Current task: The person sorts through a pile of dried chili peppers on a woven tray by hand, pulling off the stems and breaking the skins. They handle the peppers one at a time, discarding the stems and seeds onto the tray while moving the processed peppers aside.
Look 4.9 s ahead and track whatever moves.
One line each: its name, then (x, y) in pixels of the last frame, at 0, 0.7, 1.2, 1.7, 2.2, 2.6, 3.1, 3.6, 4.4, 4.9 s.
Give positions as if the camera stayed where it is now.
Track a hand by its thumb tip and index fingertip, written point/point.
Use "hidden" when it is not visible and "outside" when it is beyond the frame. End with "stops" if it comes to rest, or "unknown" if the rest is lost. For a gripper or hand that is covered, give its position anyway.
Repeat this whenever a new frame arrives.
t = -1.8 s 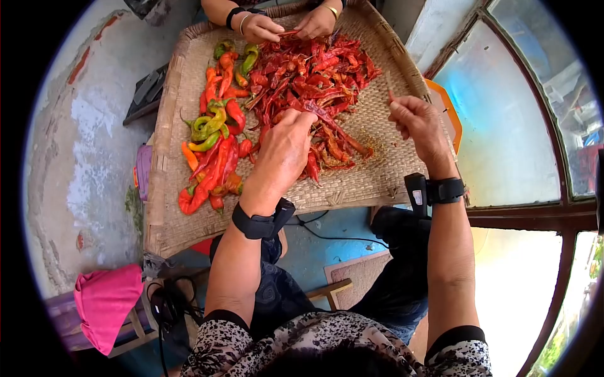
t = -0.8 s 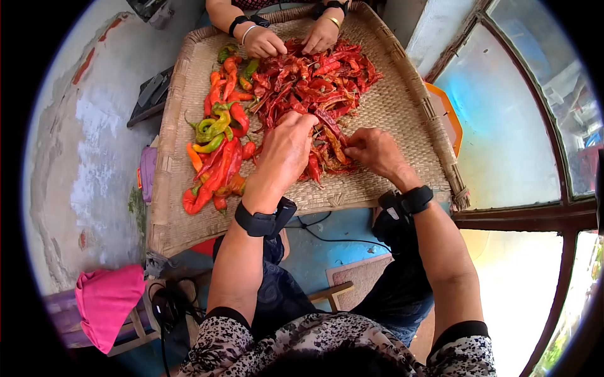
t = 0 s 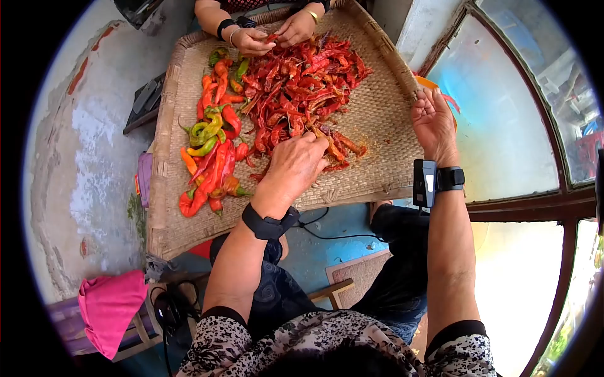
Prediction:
slender dried red chili: hidden hidden hidden hidden hidden hidden hidden (422, 82) (404, 96) (404, 96)
left hand: (322, 155)/(320, 144) (288, 128)/(286, 123) (306, 126)/(303, 124) (306, 112)/(290, 85) (319, 141)/(328, 136) (288, 144)/(294, 139) (318, 132)/(317, 119) (341, 155)/(347, 140) (337, 159)/(339, 150) (328, 155)/(331, 151)
right hand: (431, 86)/(426, 88) (358, 120)/(362, 126) (360, 105)/(362, 94) (433, 78)/(421, 79) (356, 107)/(359, 97) (351, 129)/(347, 126) (376, 114)/(374, 109) (450, 83)/(443, 80) (434, 95)/(437, 88) (353, 123)/(364, 110)

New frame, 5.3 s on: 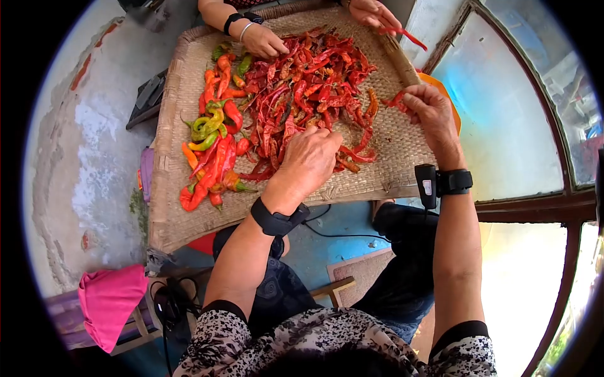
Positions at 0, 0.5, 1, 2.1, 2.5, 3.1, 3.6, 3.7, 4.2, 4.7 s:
slender dried red chili: (398, 101) (402, 95) (471, 79) hidden hidden hidden hidden hidden hidden hidden
small dried red chili: hidden hidden hidden (378, 98) (402, 89) (471, 83) hidden hidden hidden hidden
left hand: (327, 149)/(328, 147) (329, 142)/(328, 139) (320, 137)/(319, 133) (301, 122)/(298, 118) (310, 125)/(308, 120) (310, 127)/(309, 122) (312, 129)/(311, 125) stops
right hand: (406, 93)/(404, 90) (409, 91)/(418, 75) (469, 79)/(492, 71) (384, 106)/(382, 105) (408, 92)/(400, 96) (475, 92)/(469, 88) (393, 103)/(387, 92) (392, 105)/(387, 94) (392, 102)/(395, 97) (378, 116)/(380, 110)

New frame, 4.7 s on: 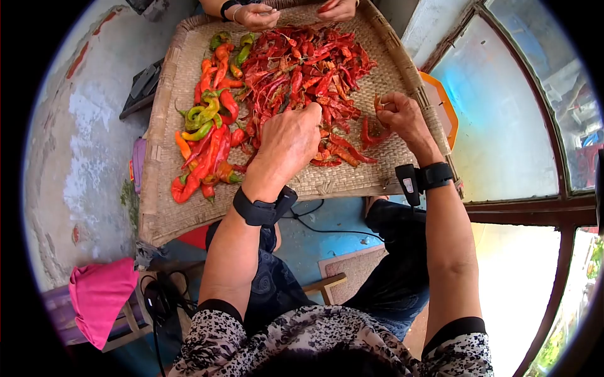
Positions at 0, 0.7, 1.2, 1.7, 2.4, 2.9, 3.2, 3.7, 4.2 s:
wrinkled orange dried chili: (379, 106) (446, 92) hidden hidden hidden hidden hidden hidden hidden
dried red chili: hidden hidden hidden hidden hidden hidden (358, 122) (358, 123) (412, 68)
left hand: (309, 123)/(309, 120) (310, 124)/(310, 121) (308, 123)/(307, 120) (292, 114)/(291, 110) (300, 118)/(298, 113) (302, 119)/(301, 114) (289, 111)/(287, 109) stops
right hand: (378, 112)/(379, 105) (458, 89)/(456, 84) (364, 104)/(361, 93) (360, 104)/(359, 92) (440, 88)/(444, 75) (380, 109)/(376, 103) (418, 78)/(419, 73) (368, 113)/(364, 107) (420, 81)/(415, 83)

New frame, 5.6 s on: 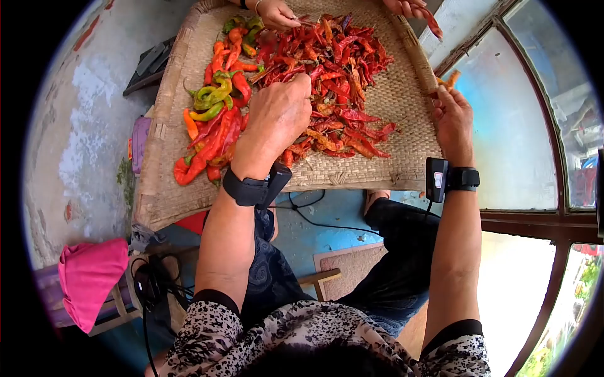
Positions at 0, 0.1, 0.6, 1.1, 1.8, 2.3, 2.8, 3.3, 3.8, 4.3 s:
small orange dried chili: (451, 81) (459, 94) hidden hidden hidden hidden hidden hidden hidden hidden
long orange dried chili: hidden hidden hidden (310, 73) (381, 97) (376, 108) (376, 108) (425, 73) hidden hidden
left hand: (301, 95)/(300, 91) (301, 96)/(299, 92) (291, 95)/(287, 92) (265, 91)/(261, 87) (305, 100)/(302, 97) (311, 99)/(309, 96) (304, 94)/(300, 92) (303, 92)/(299, 89) (303, 91)/(299, 88) (298, 91)/(296, 88)
right hand: (432, 86)/(429, 87) (452, 84)/(446, 85) (338, 82)/(365, 58) (324, 96)/(315, 75) (389, 101)/(392, 89) (417, 95)/(411, 89) (400, 101)/(403, 93) (418, 83)/(413, 91) (382, 107)/(392, 110) (391, 92)/(393, 98)

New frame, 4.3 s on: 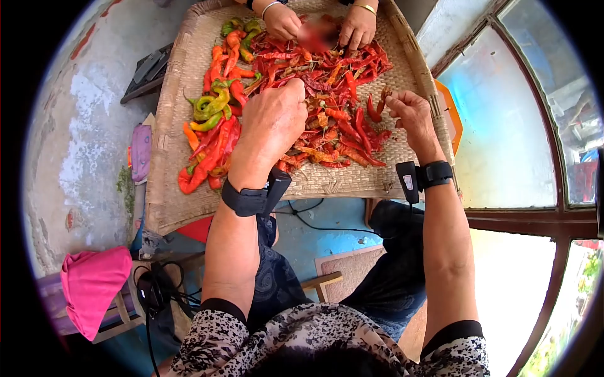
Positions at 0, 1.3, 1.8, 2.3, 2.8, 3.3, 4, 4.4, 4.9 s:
flat dried red chili: hidden (385, 102) (401, 89) hidden hidden hidden hidden hidden hidden
left hand: (297, 100)/(294, 98) (285, 94)/(281, 90) (295, 99)/(291, 96) (301, 102)/(297, 100) (300, 103)/(296, 101) (308, 106)/(304, 104) (307, 109)/(304, 105) (303, 105)/(299, 102) (303, 104)/(298, 102)
right hand: (388, 98)/(390, 104) (385, 99)/(387, 100) (406, 87)/(404, 96) (404, 85)/(396, 84) (392, 78)/(384, 82) (405, 104)/(406, 94) (384, 108)/(381, 103) (421, 82)/(418, 94) (441, 78)/(430, 85)

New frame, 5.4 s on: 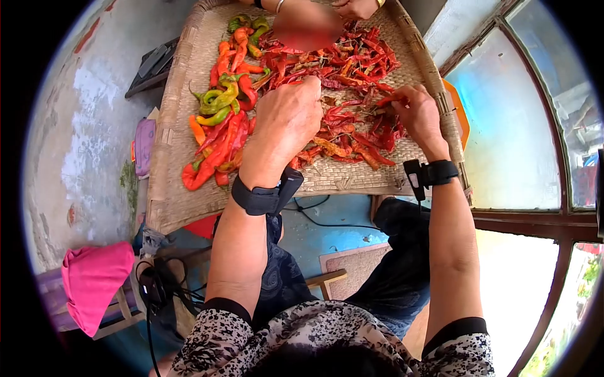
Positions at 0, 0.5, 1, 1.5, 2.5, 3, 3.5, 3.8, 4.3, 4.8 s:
bright red dried chili: (389, 100) (420, 103) (453, 108) hidden hidden hidden hidden hidden hidden hidden
pale dried chili scrap: hidden hidden hidden hidden hidden hidden hidden (358, 108) (446, 88) hidden
left hand: (312, 99)/(309, 96) (316, 103)/(312, 101) (319, 103)/(316, 100) (319, 103)/(317, 99) (322, 103)/(318, 101) (323, 103)/(319, 100) (338, 102)/(329, 100) (359, 102)/(355, 103) (306, 93)/(293, 79) (327, 121)/(330, 102)
right hand: (397, 100)/(396, 94) (428, 88)/(421, 83) (468, 93)/(489, 95) (422, 101)/(426, 81) (387, 118)/(398, 117) (406, 113)/(405, 116) (463, 88)/(456, 88) (416, 98)/(413, 92) (450, 84)/(445, 86) (361, 126)/(359, 112)

